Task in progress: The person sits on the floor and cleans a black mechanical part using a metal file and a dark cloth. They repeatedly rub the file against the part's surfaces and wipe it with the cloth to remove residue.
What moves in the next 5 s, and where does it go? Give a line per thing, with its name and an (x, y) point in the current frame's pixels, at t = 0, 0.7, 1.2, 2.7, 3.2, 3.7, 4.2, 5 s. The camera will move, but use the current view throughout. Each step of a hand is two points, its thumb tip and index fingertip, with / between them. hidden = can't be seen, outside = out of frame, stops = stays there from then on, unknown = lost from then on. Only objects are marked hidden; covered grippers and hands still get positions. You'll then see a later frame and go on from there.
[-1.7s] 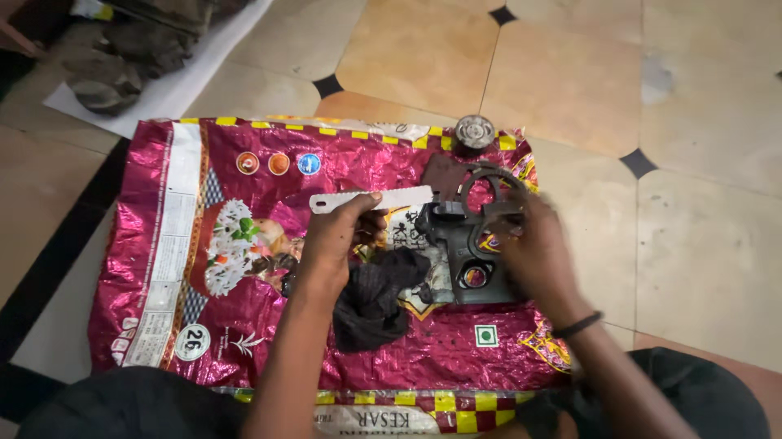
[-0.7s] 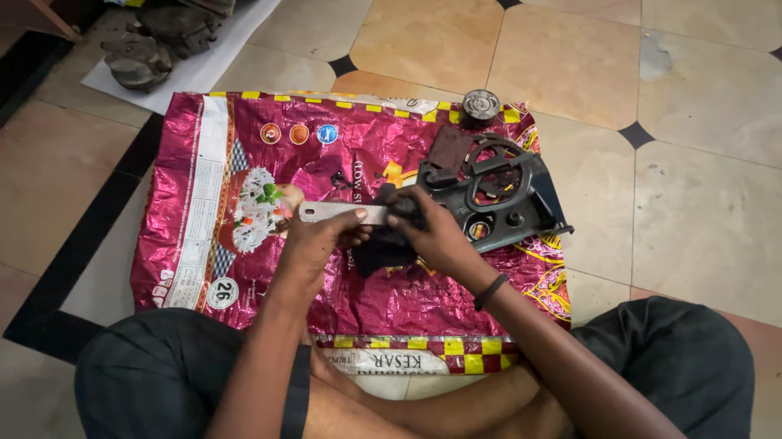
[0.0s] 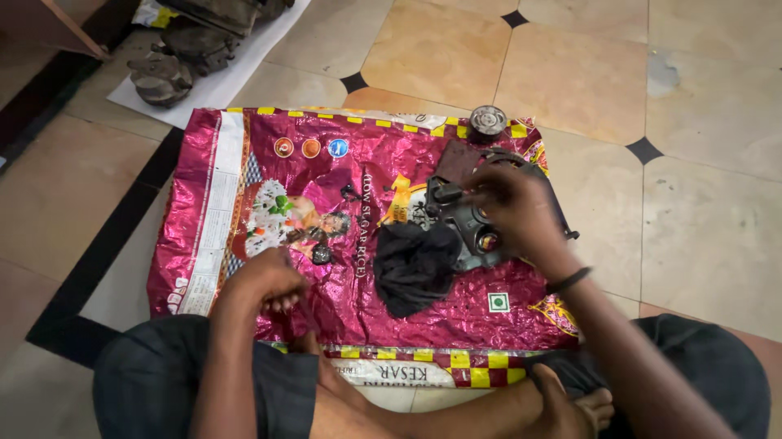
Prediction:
flat metal file blade: (316, 277) (283, 325) stops
dark cloth: (414, 266) (424, 266) (430, 236) (421, 253) (413, 250) (410, 255) (409, 254) (418, 260)
black mechanical part: (495, 219) (497, 213) (539, 235) (522, 261) (508, 264) (509, 270) stops
left hand: (302, 286)/(293, 295) (435, 251)/(426, 232) (437, 205)/(429, 201) (486, 216)/(489, 209) (481, 224)/(482, 216) (468, 234)/(468, 232) (470, 242)/(467, 235) (483, 225)/(478, 221)
right hand: (471, 200)/(468, 187) (518, 171)/(530, 161) (530, 182)/(524, 166) (504, 198)/(508, 185) (498, 203)/(504, 192) (498, 209)/(500, 203) stops

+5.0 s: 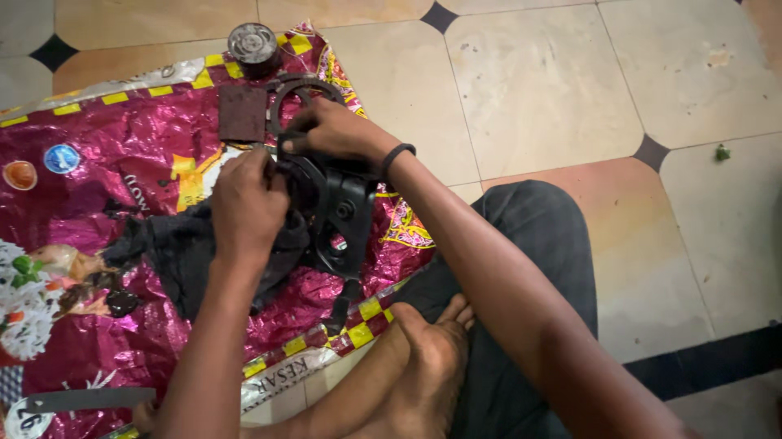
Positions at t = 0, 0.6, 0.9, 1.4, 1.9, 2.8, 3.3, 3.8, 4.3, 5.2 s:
left hand: (272, 171)/(263, 170) (281, 175)/(271, 172) (273, 195)/(268, 190) (277, 195)/(264, 194) (275, 194)/(264, 191) (284, 186)/(274, 183) (286, 182)/(274, 177) (288, 184)/(273, 179) (290, 194)/(275, 191) (284, 198)/(271, 192)
right hand: (289, 148)/(291, 135) (294, 149)/(296, 136) (293, 152)/(298, 137) (291, 154)/(295, 138) (295, 155)/(298, 144) (295, 154)/(298, 138) (296, 156)/(297, 140) (297, 156)/(303, 138) (303, 156)/(308, 139) (303, 155)/(310, 137)

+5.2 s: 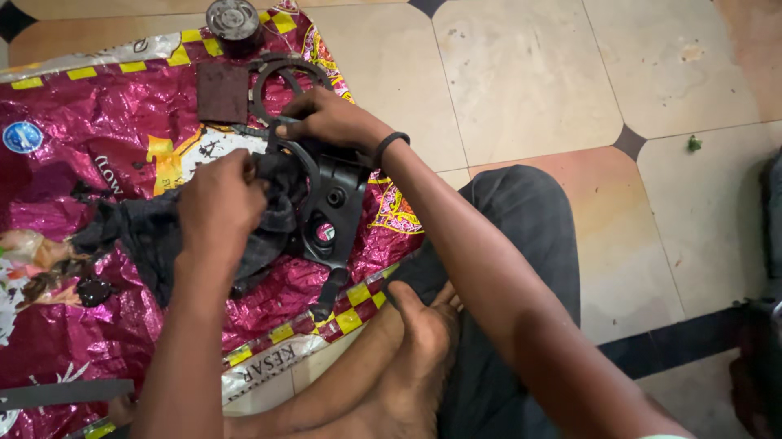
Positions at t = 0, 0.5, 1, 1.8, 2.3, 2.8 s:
dark cloth: (180, 239) (183, 238) (179, 236) (190, 237) (186, 236) (191, 228)
left hand: (261, 180)/(247, 174) (268, 169)/(253, 164) (272, 170)/(248, 171) (257, 165)/(237, 164) (258, 171)/(232, 181) (268, 179)/(238, 165)
right hand: (281, 135)/(287, 116) (281, 135)/(287, 116) (281, 133)/(286, 122) (256, 129)/(255, 112) (255, 135)/(256, 119) (280, 122)/(278, 99)

